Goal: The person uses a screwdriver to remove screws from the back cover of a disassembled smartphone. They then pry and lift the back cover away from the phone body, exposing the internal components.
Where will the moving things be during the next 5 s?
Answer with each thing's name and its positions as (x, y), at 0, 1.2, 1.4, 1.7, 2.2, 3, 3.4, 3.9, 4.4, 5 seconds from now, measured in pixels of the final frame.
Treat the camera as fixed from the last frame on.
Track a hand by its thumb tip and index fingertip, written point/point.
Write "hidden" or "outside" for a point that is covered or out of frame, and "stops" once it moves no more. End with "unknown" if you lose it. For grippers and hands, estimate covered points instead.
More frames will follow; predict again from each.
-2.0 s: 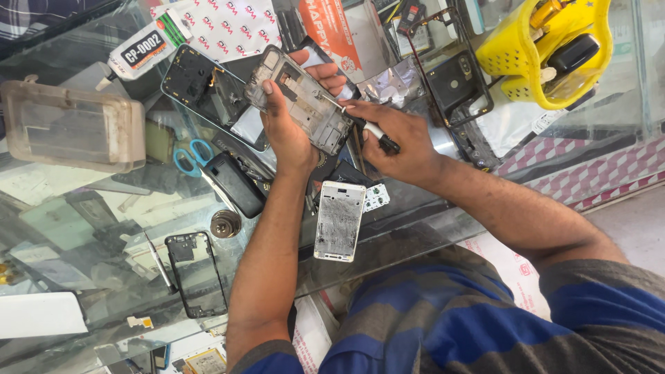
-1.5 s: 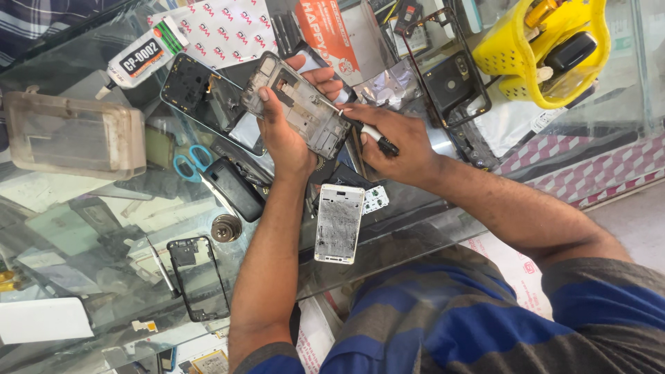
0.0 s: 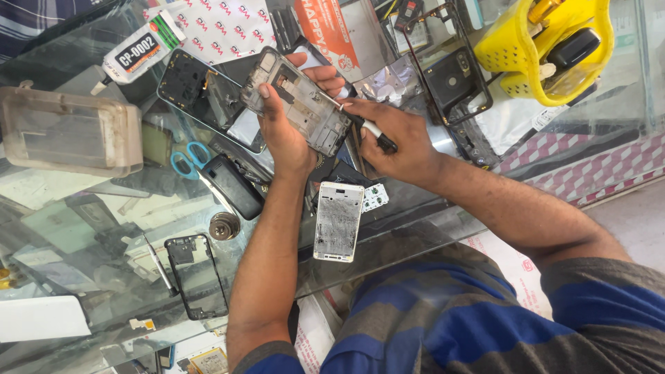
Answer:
black and white screwdriver: (361, 122) (360, 124) (359, 122) (360, 124) (363, 122) (362, 120) (376, 111) (376, 102) (374, 100) (386, 90)
right hand: (366, 133)/(349, 104) (364, 134)/(348, 108) (363, 133)/(348, 106) (364, 135)/(349, 107) (366, 133)/(352, 106) (367, 130)/(352, 102) (376, 117)/(362, 100) (377, 106)/(365, 91) (378, 105)/(366, 93) (397, 85)/(377, 80)

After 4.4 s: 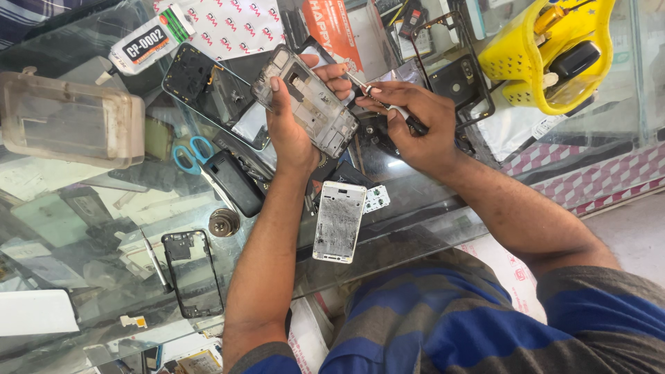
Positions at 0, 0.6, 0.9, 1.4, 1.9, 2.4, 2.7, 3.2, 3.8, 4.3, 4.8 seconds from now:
grey metal phone frame: (306, 99) (306, 98) (306, 99) (305, 99) (307, 99) (309, 103) (310, 105) (306, 104) (328, 124) (315, 111) (322, 101)
black and white screwdriver: (386, 102) (397, 93) (397, 94) (395, 96) (396, 93) (394, 97) (393, 98) (409, 71) (438, 54) (432, 70) (399, 88)
right hand: (389, 107)/(378, 95) (408, 89)/(388, 83) (405, 91)/(387, 82) (404, 95)/(386, 84) (405, 93)/(388, 82) (401, 98)/(385, 87) (400, 97)/(382, 88) (403, 89)/(396, 69) (402, 76)/(406, 81) (403, 80)/(412, 47) (376, 110)/(379, 100)

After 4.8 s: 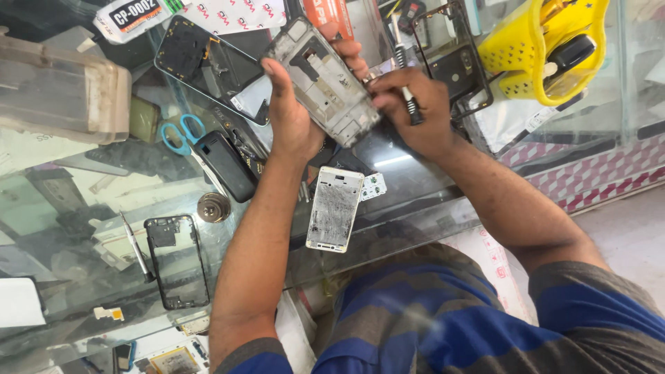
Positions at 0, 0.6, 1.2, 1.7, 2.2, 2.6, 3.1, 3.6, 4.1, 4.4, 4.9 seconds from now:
grey metal phone frame: (323, 83) (330, 87) (331, 71) (350, 92) (359, 122) (359, 111) (364, 88) (343, 64) (334, 69) stops
black and white screwdriver: (403, 73) (418, 64) (422, 48) (416, 22) (425, 52) (422, 46) (469, 20) (397, 62) (393, 66) (393, 70) (389, 75)
left hand: (262, 68)/(330, 39) (335, 84)/(357, 43) (321, 68)/(340, 18) (346, 106)/(358, 35) (256, 102)/(373, 57) (327, 115)/(378, 63) (337, 88)/(364, 57) (317, 67)/(329, 46) (296, 63)/(321, 48) (304, 62)/(327, 47) (315, 66)/(324, 51)
right hand: (378, 96)/(381, 85) (391, 77)/(392, 68) (400, 60)/(396, 48) (397, 21)/(391, 14) (401, 43)/(399, 39) (397, 29)/(400, 22) (473, 33)/outside (380, 61)/(385, 44) (375, 61)/(377, 51) (376, 63)/(375, 53) (372, 62)/(365, 50)

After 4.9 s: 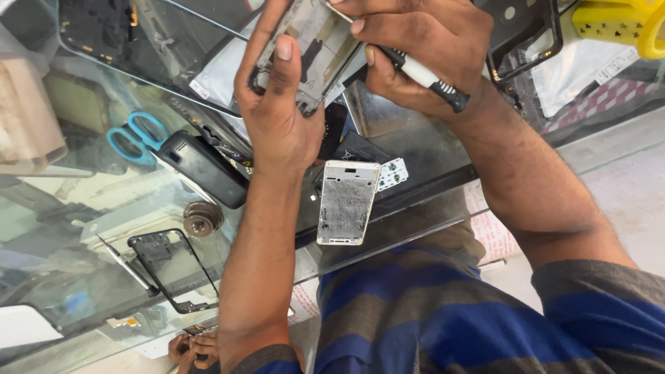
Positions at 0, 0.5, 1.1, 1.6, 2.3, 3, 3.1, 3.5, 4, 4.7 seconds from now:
grey metal phone frame: (313, 50) (309, 46) (317, 37) stops
black and white screwdriver: (401, 60) (404, 44) (406, 51) (410, 48) (416, 45) (409, 47) (409, 47) (413, 44) (410, 49) (411, 50)
left hand: (282, 50)/(292, 8) (275, 50)/(288, 3) (296, 51)/outside stops
right hand: (372, 33)/(361, 26) (373, 25)/(371, 17) (372, 31)/(374, 26) (376, 21)/(375, 19) (376, 28)/(383, 16) (380, 12)/(377, 14) (375, 14)/(379, 14) (380, 20)/(378, 15) (381, 30)/(380, 22) (381, 24)/(378, 19)

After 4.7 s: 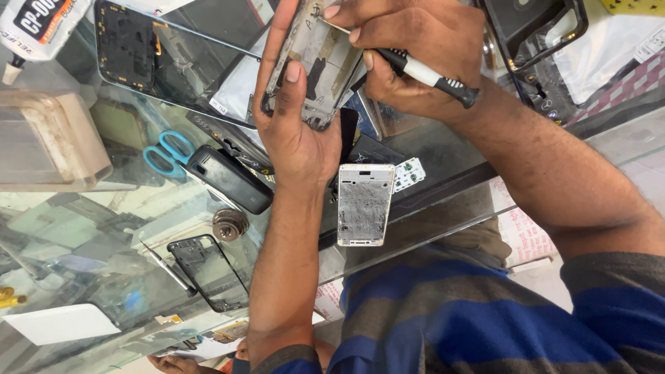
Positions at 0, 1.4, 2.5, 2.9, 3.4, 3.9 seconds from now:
black and white screwdriver: (402, 61) (404, 55) (401, 57) (402, 51) (402, 46) (396, 44)

